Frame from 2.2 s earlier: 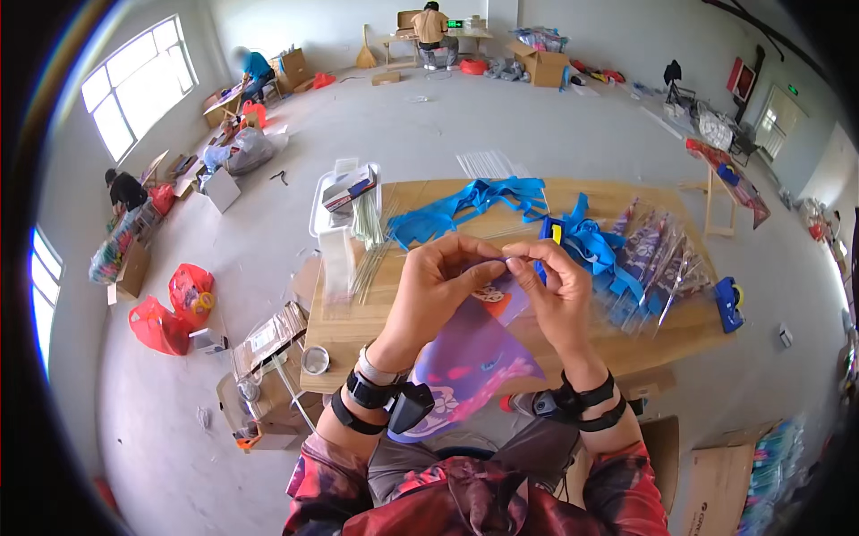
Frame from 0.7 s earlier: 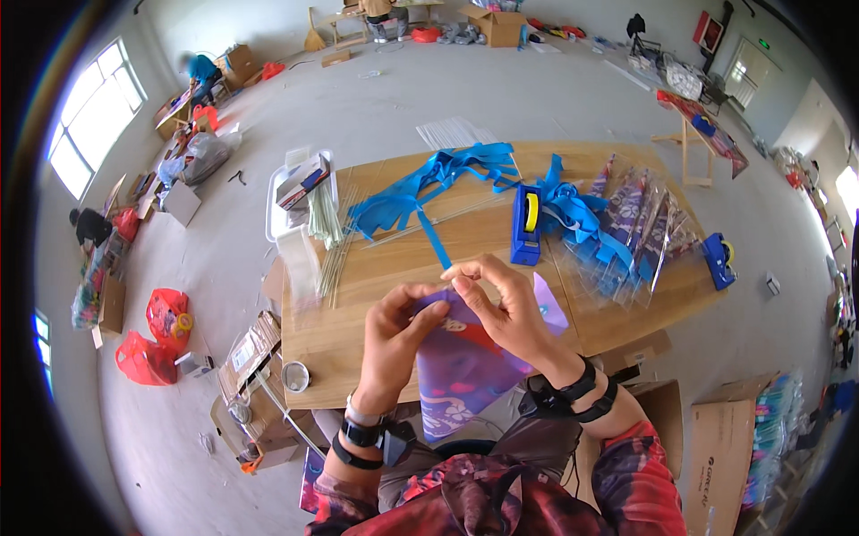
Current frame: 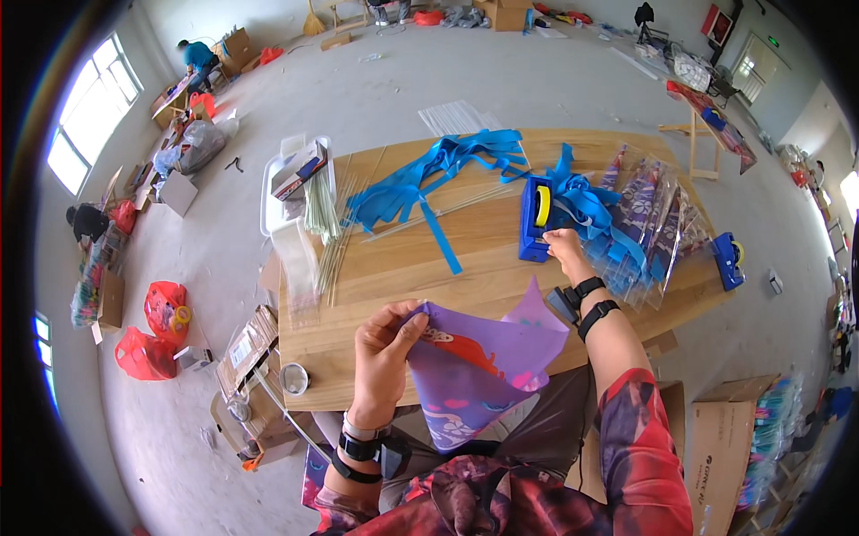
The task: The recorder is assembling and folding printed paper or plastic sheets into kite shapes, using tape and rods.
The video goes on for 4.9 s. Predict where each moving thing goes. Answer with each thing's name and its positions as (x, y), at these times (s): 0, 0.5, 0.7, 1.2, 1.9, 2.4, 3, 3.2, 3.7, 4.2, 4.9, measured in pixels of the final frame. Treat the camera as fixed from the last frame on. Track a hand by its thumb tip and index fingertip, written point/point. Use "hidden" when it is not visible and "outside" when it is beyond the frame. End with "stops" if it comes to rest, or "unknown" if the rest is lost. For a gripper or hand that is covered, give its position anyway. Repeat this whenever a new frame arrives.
purple printed kite sheet: (479, 364) (482, 366) (483, 370) (475, 384) (470, 402) stops
left hand: (419, 317)/(422, 305) (430, 316)/(434, 304) (433, 319)/(436, 305) (436, 315)/(441, 299) (446, 319)/(453, 302) (443, 320)/(451, 302) (450, 317)/(448, 308) (448, 317)/(447, 308) (454, 320)/(453, 314) stops
right hand: (541, 233)/(542, 237) (540, 242)/(540, 244) (533, 246)/(534, 248) (539, 234)/(525, 233) (488, 306)/(460, 302) (484, 302)/(457, 310) (477, 306)/(453, 313) (462, 321)/(451, 310) (461, 316)/(458, 304) (455, 306)/(458, 282) (457, 312)/(457, 298)

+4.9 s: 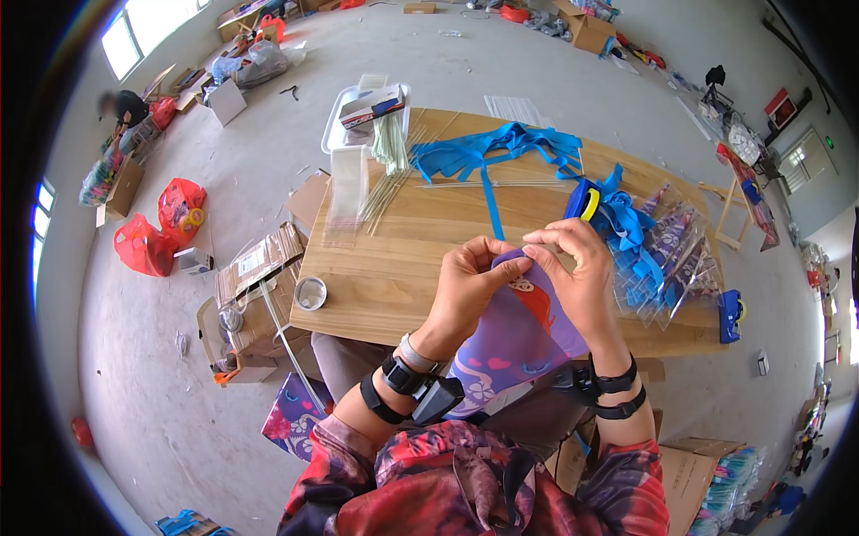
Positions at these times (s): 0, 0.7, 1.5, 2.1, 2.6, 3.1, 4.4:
purple printed kite sheet: (510, 335) (523, 262) (525, 165) (522, 145) (531, 153) (520, 154) (484, 244)
left hand: (521, 261)/(517, 255) (481, 184)/(491, 155) (452, 150)/(445, 109) (501, 168)/(497, 116) (489, 206)/(474, 160) (496, 179)/(481, 141) (404, 278)/(416, 259)
right hand: (529, 249)/(533, 236) (546, 145)/(549, 150) (653, 144)/(646, 140) (602, 148)/(595, 144) (627, 185)/(621, 181) (590, 184)/(589, 179) (589, 295)/(582, 290)

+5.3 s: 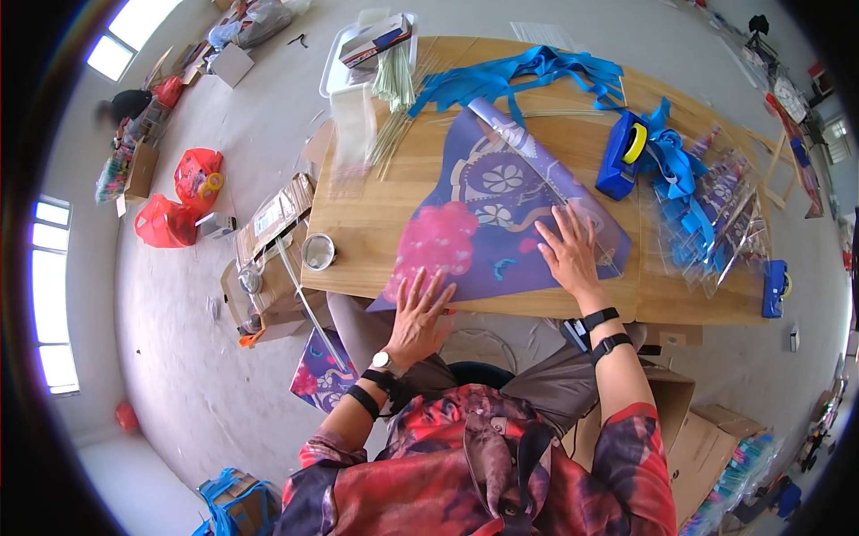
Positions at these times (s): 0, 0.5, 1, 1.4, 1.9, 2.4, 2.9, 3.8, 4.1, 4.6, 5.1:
thin white rod: hidden hidden hidden hidden hidden hidden (399, 124) (475, 307) (466, 307) (477, 298) (481, 281)
left hand: (450, 321)/(453, 284) (443, 286)/(449, 256) (430, 312)/(442, 279) (446, 295)/(456, 264) (432, 288)/(435, 269) (393, 144)/(389, 142) (378, 153)/(376, 155) (437, 321)/(435, 310) (464, 310)/(467, 301) (480, 306)/(483, 299) (478, 288)/(480, 283)
right hand: (543, 246)/(539, 223) (533, 244)/(540, 213) (563, 247)/(571, 220) (580, 243)/(593, 218) (550, 258)/(560, 227) (551, 258)/(558, 229) (551, 257)/(558, 229) (567, 279)/(556, 282) (557, 285)/(546, 288) (566, 292)/(557, 292) (564, 299)/(566, 286)

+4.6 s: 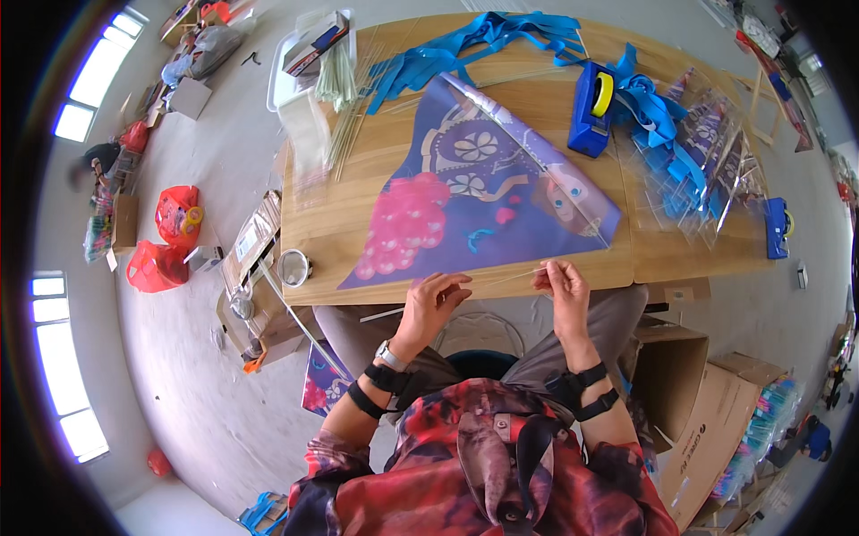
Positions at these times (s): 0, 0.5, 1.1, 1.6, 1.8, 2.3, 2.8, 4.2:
thin white rod: (459, 287) (463, 267) (462, 265) (459, 260) (460, 257) (455, 260) (449, 265) (440, 266)
left hand: (463, 294)/(465, 287) (459, 275)/(460, 270) (458, 269)/(459, 266) (453, 263)/(455, 257) (448, 259)/(450, 247) (439, 262)/(440, 226) (440, 269)/(441, 233) (368, 300)/(355, 277)
right hand: (552, 264)/(543, 266) (553, 272)/(552, 258) (542, 270)/(540, 252) (537, 275)/(533, 250) (536, 275)/(531, 250) (536, 275)/(530, 250) (537, 276)/(532, 251) (543, 272)/(537, 249)

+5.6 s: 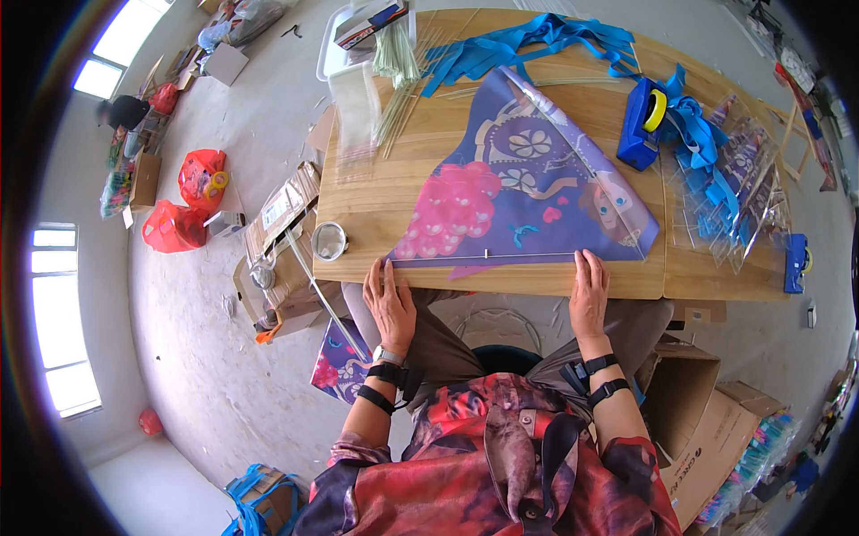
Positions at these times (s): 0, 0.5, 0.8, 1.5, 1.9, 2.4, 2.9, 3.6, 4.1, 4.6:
left hand: (403, 283)/(388, 261) (492, 242)/(495, 219) (618, 183)/(619, 180) (612, 146)/(620, 152) (620, 140)/(622, 150) (631, 153)/(628, 156) (538, 111)/(535, 112) (373, 265)/(373, 259) (380, 267)/(379, 266) (383, 263)/(381, 261)
right hand: (578, 277)/(580, 252) (650, 187)/(658, 180) (653, 151)/(651, 155) (640, 200)/(630, 206) (594, 356)/(591, 355) (575, 342)/(572, 341) (604, 335)/(604, 334) (585, 283)/(588, 279) (590, 268)/(591, 267) (589, 257)/(590, 258)

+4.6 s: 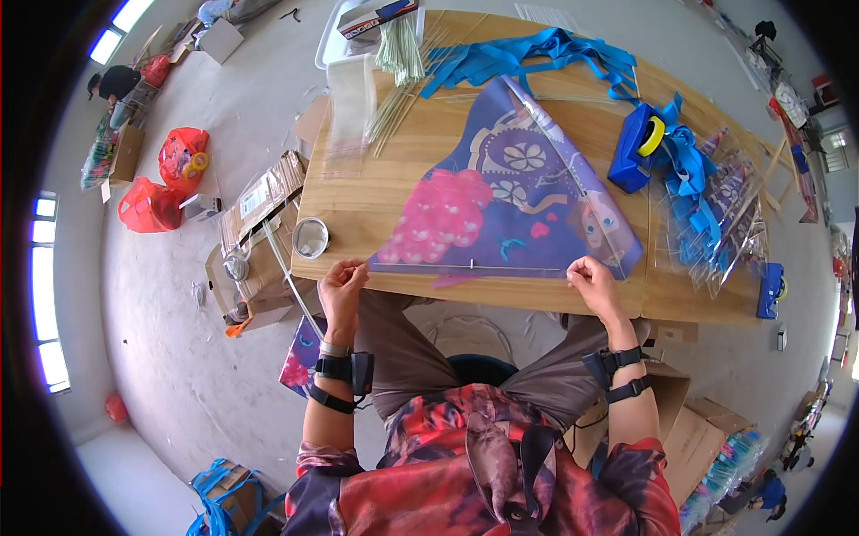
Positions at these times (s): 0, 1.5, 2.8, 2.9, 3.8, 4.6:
left hand: (362, 266)/(360, 263) (368, 265)/(354, 261) (371, 265)/(358, 259) (371, 265)/(358, 258) (371, 265)/(357, 255) (370, 286)/(368, 258)

